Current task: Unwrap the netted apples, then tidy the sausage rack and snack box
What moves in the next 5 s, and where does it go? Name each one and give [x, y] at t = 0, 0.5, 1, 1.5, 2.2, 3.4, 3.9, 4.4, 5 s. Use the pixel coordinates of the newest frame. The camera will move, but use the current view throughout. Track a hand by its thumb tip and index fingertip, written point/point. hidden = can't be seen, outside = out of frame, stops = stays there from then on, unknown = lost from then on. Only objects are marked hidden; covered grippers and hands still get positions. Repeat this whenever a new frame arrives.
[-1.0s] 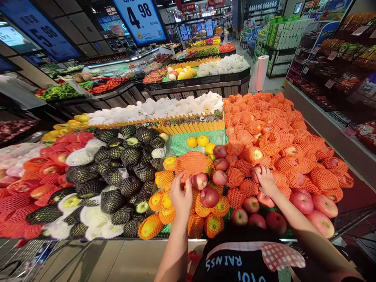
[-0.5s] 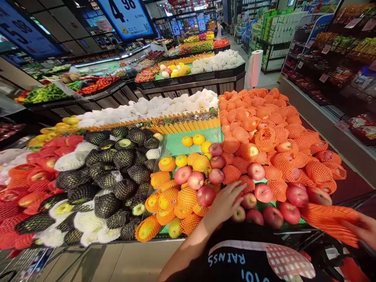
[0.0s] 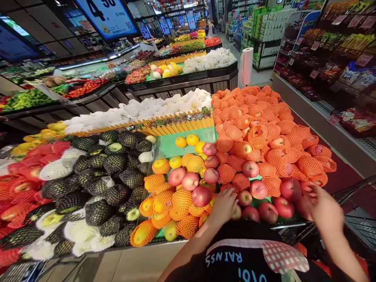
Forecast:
red apple: hidden hidden [246, 190] [253, 192] hidden [257, 190] stops
red apple: hidden hidden hidden hidden hidden [231, 196] [237, 198] [243, 187] [230, 191]
orange foam net: [241, 182] [239, 183] [245, 189] [239, 224] hidden hidden hidden hidden hidden
orange foam net: [228, 189] [228, 189] [228, 189] [228, 189] [224, 187] [227, 198] [228, 205] [195, 215] [175, 211]
left hand: [237, 200]/[238, 197] [231, 205]/[236, 202] [244, 196]/[237, 179] [240, 207]/[239, 219] [232, 195]/[229, 183] [226, 215]/[229, 211] [225, 213]/[228, 209] [184, 222]/[186, 222] [165, 223]/[167, 224]
right hand: [304, 192]/[304, 191] [242, 185]/[234, 178] [245, 199]/[247, 180] [248, 196]/[249, 185] [241, 189]/[234, 177] [232, 204]/[232, 191] [239, 209]/[235, 189] [242, 196]/[239, 178] [224, 200]/[219, 190]

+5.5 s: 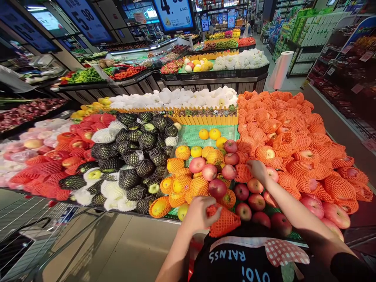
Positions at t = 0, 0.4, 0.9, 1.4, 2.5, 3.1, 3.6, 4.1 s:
red apple: [229, 172] [229, 172] [232, 174] [235, 182] [236, 185] stops
red apple: [243, 173] [242, 172] [254, 168] [245, 166] [243, 174] stops
orange foam net: [223, 221] [237, 208] [238, 197] [237, 212] [262, 218] [263, 224] [268, 212] [242, 203]
orange foam net: hidden hidden hidden hidden hidden [313, 184] [296, 187] [249, 193]
left hand: [219, 206]/[213, 214] [240, 196]/[237, 187] [239, 180]/[236, 176] [237, 191]/[239, 185] [256, 223]/[248, 221] [252, 229]/[250, 224] [259, 222]/[262, 210] [232, 204]/[237, 195]
right hand: [247, 164]/[244, 165] [245, 181]/[241, 166] [256, 170]/[253, 161] [246, 176]/[238, 163] unknown

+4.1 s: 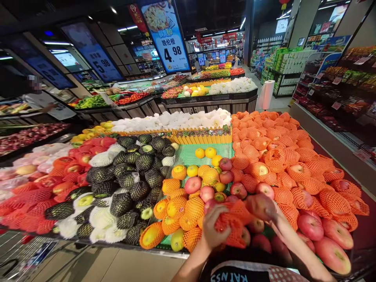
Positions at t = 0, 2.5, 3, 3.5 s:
orange foam net: [234, 223] hidden hidden outside
left hand: [225, 225]/[229, 214] [252, 239]/[258, 230] [253, 232]/[257, 228] [256, 238]/[260, 234]

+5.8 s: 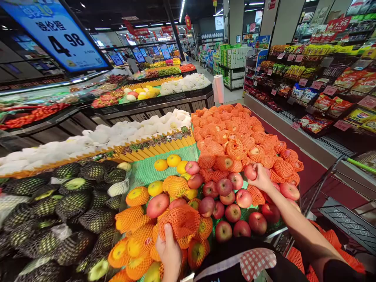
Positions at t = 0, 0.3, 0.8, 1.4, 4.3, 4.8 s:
orange foam net: [180, 223] [179, 217] [189, 215] [207, 219] hidden hidden
left hand: [168, 223]/[174, 232] [168, 220]/[173, 227] [181, 215]/[183, 219] [200, 216]/[196, 208] unknown

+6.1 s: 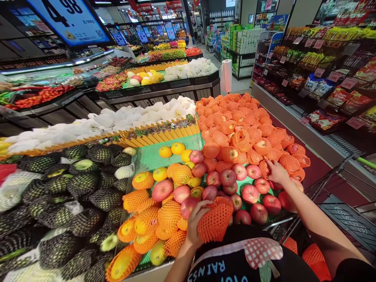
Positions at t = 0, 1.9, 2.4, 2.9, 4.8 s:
dark red apple: [189, 208] [189, 208] [195, 206] [248, 199] hidden

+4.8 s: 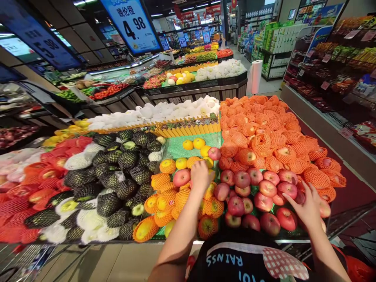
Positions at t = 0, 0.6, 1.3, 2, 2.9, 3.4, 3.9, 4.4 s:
red apple: [182, 178] [182, 178] [182, 178] [182, 175] [241, 182] stops
red apple: [214, 154] [214, 154] [214, 154] [214, 154] [214, 154] [216, 154] [225, 151] [270, 171]
red apple: hidden [196, 182] [254, 199] [263, 199] [277, 208] [282, 209] [286, 209] [281, 209]
left hand: [214, 171]/[206, 164] [202, 187]/[191, 176] [230, 194]/[230, 177] [188, 180]/[177, 170] [246, 202]/[247, 182] [219, 161]/[215, 149] [232, 158]/[223, 144] [276, 180]/[270, 164]
right hand: [287, 194]/[302, 181] [263, 193]/[274, 182] [248, 207]/[258, 190] [259, 208]/[264, 189] [269, 215]/[278, 196] unknown

